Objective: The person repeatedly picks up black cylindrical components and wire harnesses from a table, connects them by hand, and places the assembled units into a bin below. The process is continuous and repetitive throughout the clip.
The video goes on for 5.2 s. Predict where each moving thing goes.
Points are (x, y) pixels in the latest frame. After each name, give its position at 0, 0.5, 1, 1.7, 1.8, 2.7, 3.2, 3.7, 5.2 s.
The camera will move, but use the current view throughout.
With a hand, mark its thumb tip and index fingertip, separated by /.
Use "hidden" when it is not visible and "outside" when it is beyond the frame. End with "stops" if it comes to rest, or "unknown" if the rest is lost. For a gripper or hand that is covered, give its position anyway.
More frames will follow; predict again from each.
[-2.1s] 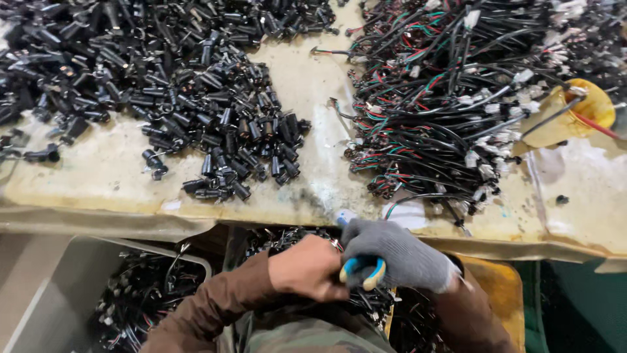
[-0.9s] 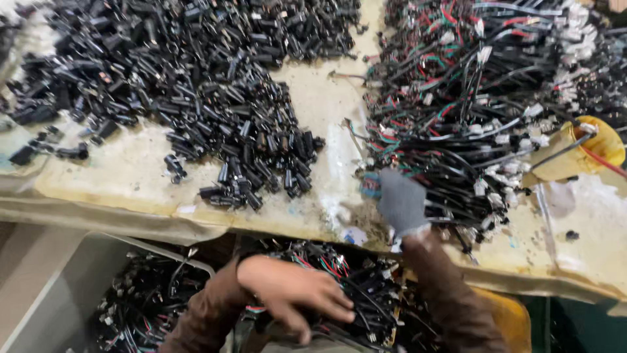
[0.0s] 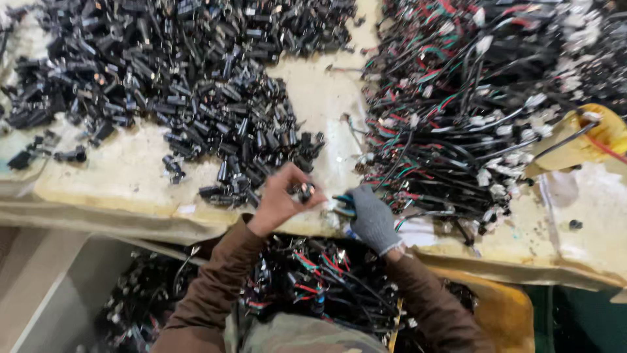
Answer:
blue and yellow handled pliers: (346, 204) (359, 208) (359, 263) (415, 282) (416, 255) (356, 196) (315, 217) (321, 214) (358, 242)
black cylindrical lock barrel: (304, 191) (322, 232) (338, 272) (353, 288) (358, 280) hidden hidden hidden hidden
black wire harness with white plug: (407, 181) (404, 170) (334, 223) (365, 224) (366, 220) hidden hidden hidden hidden
black cylindrical lock barrel: hidden hidden hidden hidden hidden hidden hidden (318, 147) (328, 250)
black wire harness with white plug: hidden hidden hidden hidden hidden hidden (353, 170) (358, 171) (347, 198)
left hand: (324, 197)/(307, 182) (322, 226)/(330, 233) (347, 287)/(338, 269) (369, 301)/(367, 286) (359, 295)/(357, 281) (297, 201)/(294, 190) (223, 136)/(214, 125) (315, 159)/(309, 145) (342, 266)/(339, 248)
right hand: (350, 215)/(349, 200) (350, 213)/(359, 207) (341, 273)/(339, 253) (395, 277)/(393, 285) (389, 245)/(397, 259) (347, 207)/(357, 191) (319, 215)/(319, 203) (321, 227)/(329, 212) (339, 245)/(351, 238)

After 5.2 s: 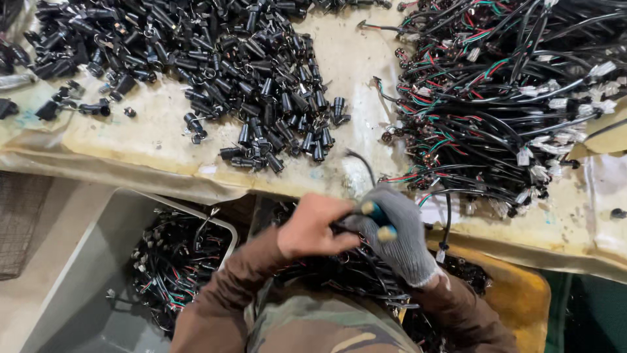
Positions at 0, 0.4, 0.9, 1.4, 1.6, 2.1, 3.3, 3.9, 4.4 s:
blue and yellow handled pliers: (377, 221) (477, 269) (449, 213) (429, 178) (378, 156) (371, 183) (395, 238) (476, 310) (421, 223)
black cylindrical lock barrel: (343, 225) (376, 278) (313, 255) hidden hidden hidden hidden hidden hidden
black wire harness with white plug: (368, 172) (402, 225) (363, 243) hidden hidden hidden hidden hidden hidden
black cylindrical lock barrel: (338, 108) (338, 108) (338, 108) (338, 108) (338, 108) (345, 105) (357, 243) (381, 293) hidden
black wire harness with white plug: hidden hidden hidden hidden hidden (422, 156) (362, 186) (387, 228) (373, 287)
left hand: (358, 242)/(355, 223) (387, 295)/(389, 272) (329, 267)/(341, 265) (300, 314)/(339, 303) (323, 288)/(353, 282) (352, 116)/(343, 105) (366, 263)/(365, 241) (394, 308)/(392, 284) (319, 305)/(356, 296)
right hand: (356, 222)/(370, 215) (462, 280)/(434, 288) (440, 207)/(457, 207) (421, 180)/(444, 178) (384, 159)/(392, 152) (369, 189)/(374, 177) (366, 233)/(367, 220) (463, 311)/(427, 310) (428, 227)/(421, 212)

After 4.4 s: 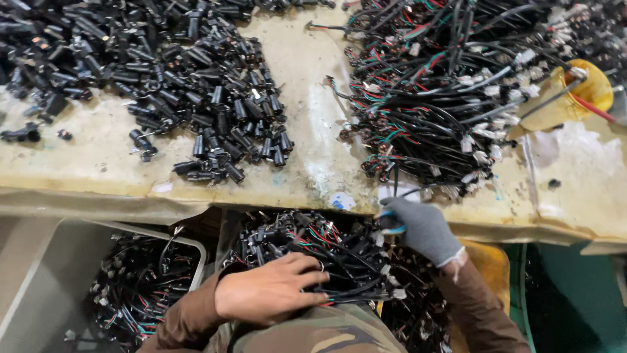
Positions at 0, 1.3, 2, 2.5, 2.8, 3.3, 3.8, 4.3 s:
blue and yellow handled pliers: (390, 222) (338, 192) (416, 229) (347, 223) (429, 244) (461, 242) (382, 162) (316, 183)
black cylindrical lock barrel: hidden (275, 137) (322, 211) (316, 231) (348, 279) (322, 262) (311, 266) (300, 270)
black wire harness with white plug: hidden hidden (397, 175) (328, 182) (375, 221) (368, 249) hidden hidden
left hand: (296, 314)/(331, 301) (276, 136)/(281, 127) (334, 226)/(336, 208) (334, 244)/(324, 227) (361, 288)/(356, 268) (329, 278)/(343, 267) (308, 302)/(340, 281) (305, 149)/(298, 136)
right hand: (396, 224)/(389, 211) (336, 203)/(345, 188) (353, 228)/(363, 213) (323, 228)/(334, 216) (433, 257)/(404, 270) (421, 219)/(414, 226) (376, 164)/(380, 153) (319, 181)/(322, 174)

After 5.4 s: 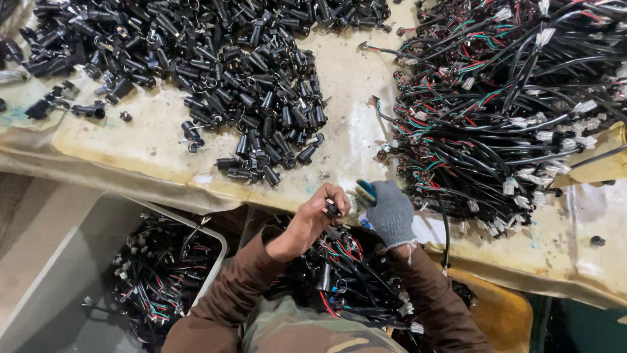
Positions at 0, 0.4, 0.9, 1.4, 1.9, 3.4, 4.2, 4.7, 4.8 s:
blue and yellow handled pliers: (364, 192) (434, 219) (365, 217) (370, 220) (370, 224) (498, 303) (471, 291) (494, 196) (501, 171)
black cylindrical lock barrel: (331, 209) (323, 210) (335, 214) (337, 209) (335, 212) (384, 298) (356, 250) hidden hidden
black wire harness with white plug: hidden hidden (354, 185) (339, 181) (337, 181) (382, 244) (371, 207) (364, 305) (369, 305)
left hand: (324, 201)/(338, 205) (321, 198)/(329, 202) (329, 204)/(338, 207) (320, 201)/(340, 206) (329, 200)/(339, 206) (389, 314)/(385, 290) (364, 262)/(366, 244) (318, 312)/(350, 296) (319, 317)/(352, 297)
right hand: (370, 206)/(371, 188) (390, 205)/(406, 200) (340, 222)/(347, 221) (349, 222)/(345, 221) (346, 226)/(349, 228) (459, 306)/(455, 293) (444, 263)/(434, 267) (462, 190)/(462, 184) (469, 172)/(470, 163)

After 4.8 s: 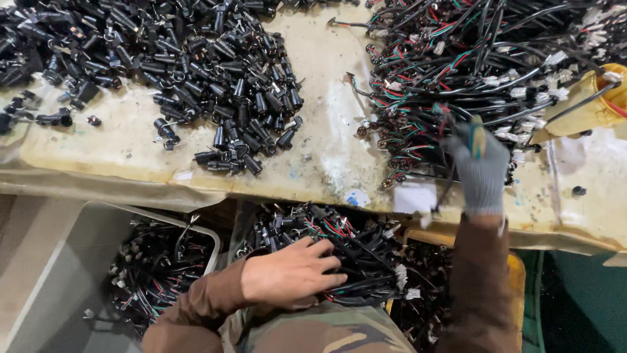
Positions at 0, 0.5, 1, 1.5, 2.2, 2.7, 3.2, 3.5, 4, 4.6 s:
blue and yellow handled pliers: (476, 139) (378, 157) (479, 167) (342, 178) (401, 218) (426, 229) (439, 237) (408, 233) (494, 175) (354, 177)
black cylindrical lock barrel: (287, 136) (287, 136) (292, 140) (297, 183) (328, 214) (336, 229) (353, 241) hidden hidden hidden
black wire harness with white plug: hidden hidden hidden (388, 142) (379, 142) (343, 182) (366, 189) (351, 276) hidden hidden
left hand: (309, 304)/(340, 281) (305, 294)/(329, 266) (296, 151)/(287, 140) (291, 177)/(306, 170) (346, 232)/(346, 212) (349, 246)/(350, 225) (372, 253)/(367, 234) (299, 302)/(337, 282) (306, 236)/(323, 213) (290, 149)/(283, 137)
right hand: (445, 144)/(445, 134) (363, 159)/(375, 147) (457, 142)/(450, 143) (350, 188)/(347, 164) (361, 213)/(363, 203) (392, 211)/(394, 219) (435, 239)/(408, 241) (396, 239)/(392, 227) (443, 186)/(442, 183) (350, 183)/(351, 167)

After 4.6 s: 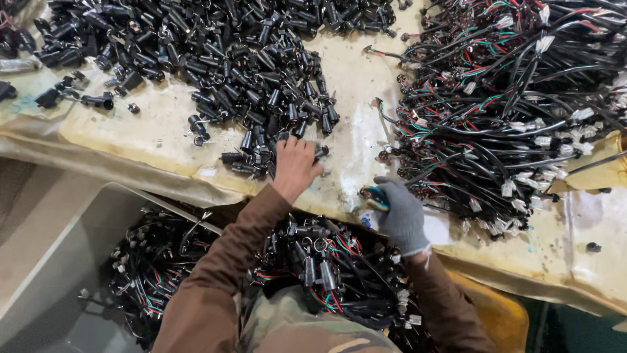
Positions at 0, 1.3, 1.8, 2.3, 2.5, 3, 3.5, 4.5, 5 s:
blue and yellow handled pliers: (375, 198) (413, 223) (391, 237) (466, 291) (463, 190) (344, 124) (410, 187) (368, 187) (387, 234)
black cylindrical lock barrel: (317, 152) (339, 221) (351, 238) (368, 279) hidden hidden hidden hidden hidden
black wire harness with white plug: (421, 178) (433, 174) (351, 199) (379, 222) (378, 235) hidden hidden hidden hidden
black cylindrical lock barrel: hidden hidden hidden hidden hidden hidden (330, 121) (341, 195) (346, 233)
black wire harness with white plug: hidden hidden hidden hidden hidden hidden hidden (398, 149) (360, 152)
left hand: (316, 164)/(311, 151) (355, 232)/(355, 222) (362, 256)/(359, 236) (383, 290)/(383, 267) (349, 288)/(362, 272) (320, 295)/(353, 275) (328, 124)/(338, 116) (343, 193)/(348, 191) (359, 251)/(359, 235)
right hand: (370, 203)/(374, 188) (372, 217)/(382, 210) (371, 233)/(383, 233) (439, 291)/(421, 292) (426, 187)/(414, 203) (352, 127)/(360, 124) (393, 171)/(391, 165) (373, 191)/(374, 180) (368, 241)/(373, 224)

